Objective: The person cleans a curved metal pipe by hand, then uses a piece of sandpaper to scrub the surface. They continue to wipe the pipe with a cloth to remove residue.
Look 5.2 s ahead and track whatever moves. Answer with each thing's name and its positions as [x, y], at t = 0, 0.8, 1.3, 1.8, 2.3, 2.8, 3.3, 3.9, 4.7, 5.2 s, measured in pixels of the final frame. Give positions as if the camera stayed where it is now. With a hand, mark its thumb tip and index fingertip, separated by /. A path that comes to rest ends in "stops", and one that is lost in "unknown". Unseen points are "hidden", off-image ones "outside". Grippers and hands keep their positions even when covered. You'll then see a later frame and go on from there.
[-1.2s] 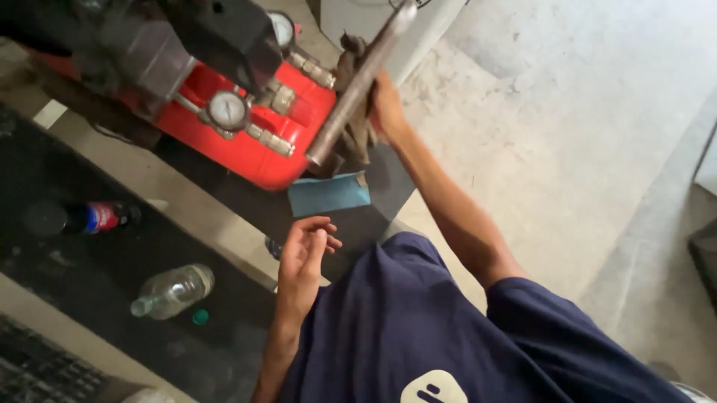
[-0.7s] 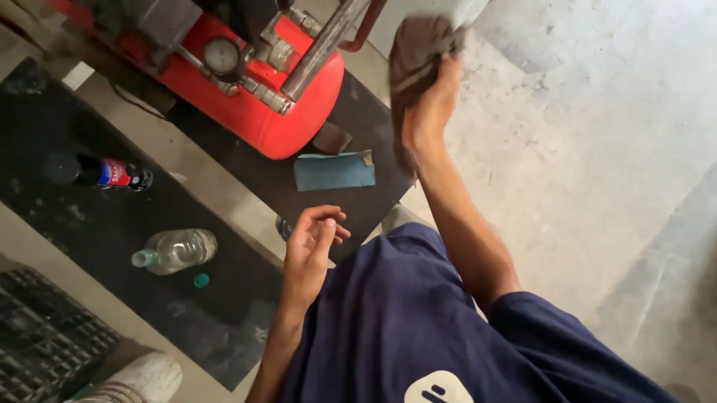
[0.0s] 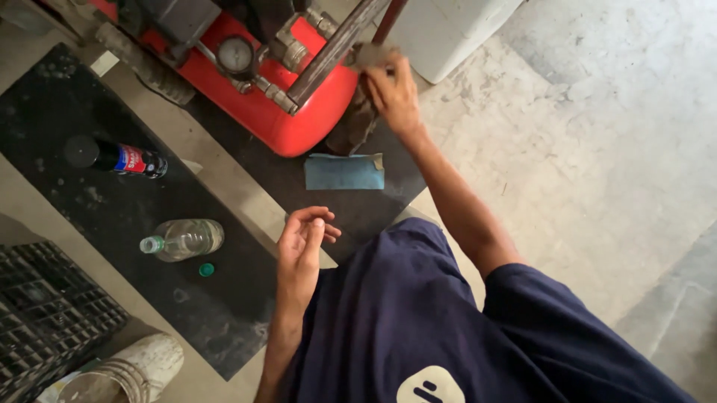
brown cloth rag: [362, 95] [371, 10] [369, 13] outside outside outside outside [392, 44] [296, 64] outside
left hand: [318, 219]/[327, 210] outside outside outside outside outside outside outside [49, 146]/[106, 16] [61, 240]/[113, 160]
right hand: [372, 71]/[372, 62] [356, 10]/outside [373, 16]/[371, 14] outside outside outside [387, 28]/outside [404, 58]/[404, 33] [272, 129]/[269, 107] outside

